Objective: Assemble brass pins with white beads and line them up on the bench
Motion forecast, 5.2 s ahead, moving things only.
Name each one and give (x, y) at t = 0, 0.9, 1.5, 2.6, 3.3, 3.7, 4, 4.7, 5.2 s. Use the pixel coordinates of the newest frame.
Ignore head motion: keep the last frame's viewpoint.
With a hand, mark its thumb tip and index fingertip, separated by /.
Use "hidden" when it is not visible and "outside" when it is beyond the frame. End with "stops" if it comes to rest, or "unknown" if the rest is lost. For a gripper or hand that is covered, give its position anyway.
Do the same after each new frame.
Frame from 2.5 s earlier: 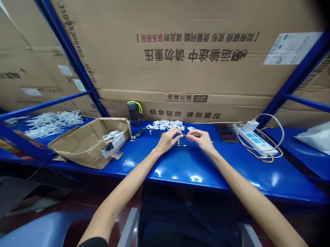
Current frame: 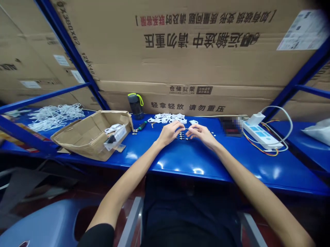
brass pin: (186, 129) (186, 130) (186, 129) (187, 128) (187, 129) (186, 131) (186, 132) (187, 132) (187, 136)
right hand: (190, 129)/(189, 131) (190, 128)/(188, 129) (190, 128)/(188, 129) (189, 129)/(189, 128) (188, 130)/(188, 130) (188, 131)/(187, 132) (188, 131)/(186, 133) (188, 132)/(187, 134) (188, 136)/(187, 138)

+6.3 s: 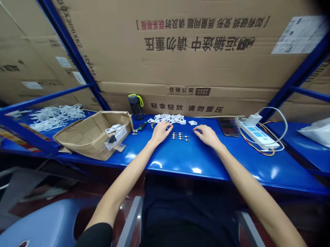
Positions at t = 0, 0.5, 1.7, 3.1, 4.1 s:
brass pin: hidden hidden (165, 125) (169, 128) (183, 129)
white bead: hidden hidden hidden (205, 131) (186, 129)
left hand: (173, 127)/(173, 128) (170, 125)/(171, 126) (166, 126)/(166, 127) (167, 127)/(168, 127) (181, 129)/(181, 130)
right hand: (196, 131)/(194, 131) (188, 140)/(187, 140) (207, 126)/(205, 127) (207, 133)/(206, 133) (187, 131)/(186, 130)

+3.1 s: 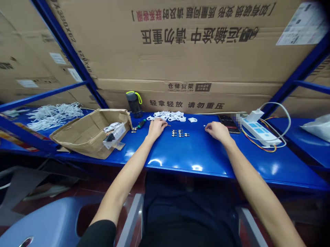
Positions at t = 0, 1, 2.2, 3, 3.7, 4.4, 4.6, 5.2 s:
brass pin: (169, 126) (182, 126) stops
white bead: (206, 128) (186, 126) (188, 126) (188, 127) stops
left hand: (167, 124)/(168, 125) (181, 126)/(181, 128) (182, 126)/(182, 126) stops
right hand: (208, 130)/(206, 131) (187, 128)/(186, 127) (188, 126)/(188, 126) (187, 128)/(188, 126) stops

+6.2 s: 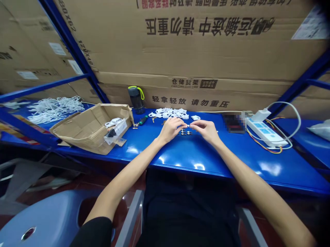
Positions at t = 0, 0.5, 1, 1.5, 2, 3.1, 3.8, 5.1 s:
left hand: (187, 127)/(186, 127) (187, 129)/(186, 128) (187, 128)/(187, 127) (186, 125)/(185, 125) (185, 124)/(184, 124) (169, 120)/(169, 120) (167, 121)/(167, 122) (167, 116)/(167, 116)
right hand: (190, 126)/(190, 126) (189, 127)/(188, 129) (189, 127)/(188, 128) (190, 128)/(190, 130) (190, 129)/(189, 131) (211, 126)/(209, 125) (212, 129)/(212, 128) (207, 124)/(206, 125)

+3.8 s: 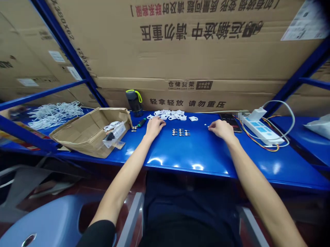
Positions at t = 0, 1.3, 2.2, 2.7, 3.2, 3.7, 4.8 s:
brass pin: hidden (163, 119) (184, 125) stops
white bead: (208, 127) (203, 123) (186, 125) stops
left hand: (165, 123)/(165, 124) (165, 118)/(165, 118) (181, 126)/(183, 125) (183, 127)/(184, 126) stops
right hand: (210, 129)/(210, 128) (204, 124)/(203, 125) (187, 128)/(186, 126) stops

